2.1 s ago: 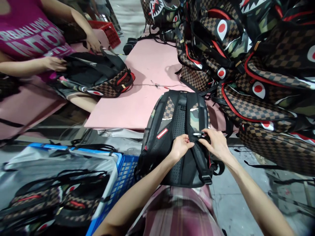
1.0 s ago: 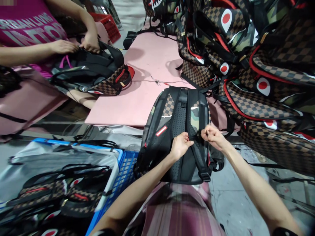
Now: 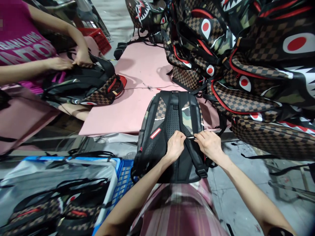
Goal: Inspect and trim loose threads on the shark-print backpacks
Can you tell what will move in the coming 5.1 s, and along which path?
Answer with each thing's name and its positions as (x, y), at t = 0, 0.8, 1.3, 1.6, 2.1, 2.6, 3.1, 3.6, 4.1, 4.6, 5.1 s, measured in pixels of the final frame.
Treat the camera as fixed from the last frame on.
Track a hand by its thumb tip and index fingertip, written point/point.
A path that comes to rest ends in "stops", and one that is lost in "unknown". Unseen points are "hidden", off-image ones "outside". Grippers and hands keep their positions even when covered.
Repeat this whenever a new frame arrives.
black-backed checkered shark-print backpack: (172, 136) (172, 134) (174, 136) (174, 137) (168, 142) (176, 122) (176, 121) (176, 118) stops
small black thread snips: (193, 138) (230, 143) (227, 165) (210, 157) (204, 154) (204, 117) (193, 79) (181, 85) (176, 86) (176, 87) (192, 79)
left hand: (183, 137)/(185, 140) (187, 143)/(187, 142) (144, 169)/(140, 156) (145, 175)/(147, 169) (136, 161)/(141, 161) (148, 117)/(148, 105) (163, 81)/(163, 74) (170, 88)/(171, 90) (170, 86)/(170, 89) (170, 86)/(171, 89) (166, 84)/(168, 79)
right hand: (196, 139)/(195, 136) (220, 142)/(221, 139) (220, 161)/(215, 156) (202, 158)/(202, 151) (197, 155)/(199, 146) (199, 114)/(203, 108) (190, 80)/(193, 77) (180, 88)/(184, 86) (177, 87)/(179, 87) (176, 88)/(178, 88) (190, 81)/(193, 74)

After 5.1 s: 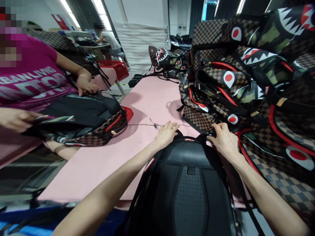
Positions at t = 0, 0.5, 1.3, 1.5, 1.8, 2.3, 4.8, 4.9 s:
black-backed checkered shark-print backpack: (188, 197) (190, 190) (191, 196) (189, 202) (190, 210) (190, 219) outside outside
small black thread snips: (212, 133) (213, 127) (222, 140) (245, 172) (263, 215) (268, 222) outside outside
left hand: (177, 133)/(180, 125) (207, 131)/(210, 131) (211, 129)/(206, 134) (210, 130)/(203, 135) (209, 132)/(202, 136) (206, 131)/(201, 135) (137, 144)/(152, 155) (135, 146)/(150, 157)
right hand: (209, 135)/(213, 126) (212, 128)/(212, 130) (216, 144)/(216, 149) (234, 172)/(230, 177) (250, 210)/(246, 214) (254, 216)/(250, 222) outside outside

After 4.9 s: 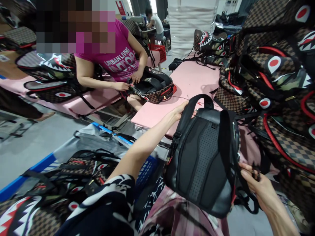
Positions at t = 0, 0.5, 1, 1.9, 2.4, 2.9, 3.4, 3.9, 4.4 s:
black-backed checkered shark-print backpack: (204, 159) (207, 162) (202, 161) (202, 160) (201, 160) (202, 159) (206, 154) (210, 149) (213, 148)
small black thread snips: (256, 173) (247, 177) (197, 141) (198, 135) (195, 140) (188, 141) (250, 160) (248, 153) (244, 140)
left hand: (190, 101)/(197, 110) (182, 134)/(186, 131) (184, 135)/(184, 138) (184, 139)/(186, 139) (183, 139)/(185, 140) (183, 139)/(186, 140) (186, 129)/(185, 130) (219, 130)/(218, 128) (219, 129)/(218, 130)
right hand: (242, 172)/(240, 166) (237, 174)/(238, 167) (198, 143)/(199, 140) (199, 135)/(199, 134) (197, 139)/(197, 138) (190, 141)/(191, 143) (239, 156)/(241, 153) (242, 151)/(244, 147) (247, 142)/(244, 140)

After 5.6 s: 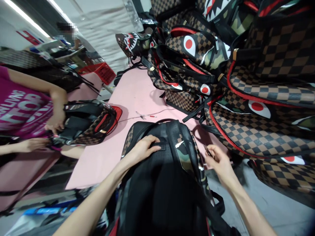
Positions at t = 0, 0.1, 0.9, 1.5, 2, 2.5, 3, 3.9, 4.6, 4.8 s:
black-backed checkered shark-print backpack: (161, 180) (161, 182) (157, 204) (163, 206) (161, 204) (162, 202) (153, 208) (156, 202) (159, 199) (158, 199)
small black thread snips: (211, 153) (177, 203) (170, 172) (176, 188) (177, 178) (172, 154) (173, 152) (168, 168) (171, 164) (170, 164)
left hand: (162, 145)/(162, 143) (162, 151)/(160, 145) (161, 154)/(155, 155) (165, 166)/(169, 167) (165, 159)/(169, 160) (163, 159)/(163, 160) (157, 160)/(161, 167) (154, 184)/(159, 183) stops
right hand: (200, 159)/(199, 155) (167, 191)/(166, 195) (176, 165)/(175, 169) (180, 177)/(176, 178) (182, 169)/(172, 167) (173, 156)/(173, 154) (174, 152)/(176, 151) (167, 170)/(169, 169) (171, 167)/(171, 164) (171, 167)/(170, 164)

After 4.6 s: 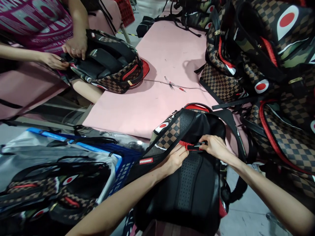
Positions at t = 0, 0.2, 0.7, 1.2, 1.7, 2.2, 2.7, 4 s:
small black thread snips: (201, 144) (200, 144) (203, 139) (200, 144) (200, 143) (200, 139) (204, 139) (208, 140)
left hand: (184, 154)/(189, 155) (185, 154)/(188, 155) (188, 152)/(188, 154) (187, 153)/(189, 155) (187, 152)/(190, 155) (187, 153)/(189, 155) (190, 142)/(190, 145) (190, 145)/(191, 143)
right hand: (201, 146)/(200, 143) (200, 146)/(199, 143) (200, 142)/(199, 139) (200, 146)/(198, 143) (200, 146)/(198, 143) (198, 144)/(197, 142) (201, 141)/(201, 139) (205, 142)/(204, 139)

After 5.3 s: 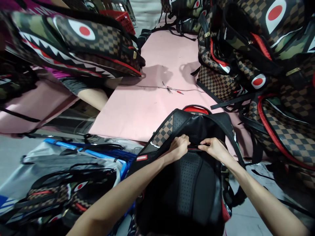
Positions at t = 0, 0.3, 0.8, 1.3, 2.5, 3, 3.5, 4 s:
black-backed checkered shark-print backpack: (186, 170) (185, 169) (184, 170) (185, 172) (185, 170) (185, 169) (189, 164) (189, 173)
small black thread snips: (203, 145) (201, 144) (208, 136) (201, 163) (199, 147) (196, 148) (278, 197) (209, 195)
left hand: (189, 143)/(188, 145) (188, 142)/(188, 144) (184, 133)/(186, 143) (184, 160)/(181, 164) (185, 158)/(192, 154) (185, 155)/(191, 151) (183, 149)/(185, 140) (146, 208)/(154, 191)
right hand: (200, 146)/(200, 146) (197, 146)/(197, 146) (202, 137)/(201, 137) (210, 156)/(201, 158) (197, 145)/(197, 145) (198, 142)/(197, 141) (253, 195)/(250, 185) (218, 203)/(215, 201)

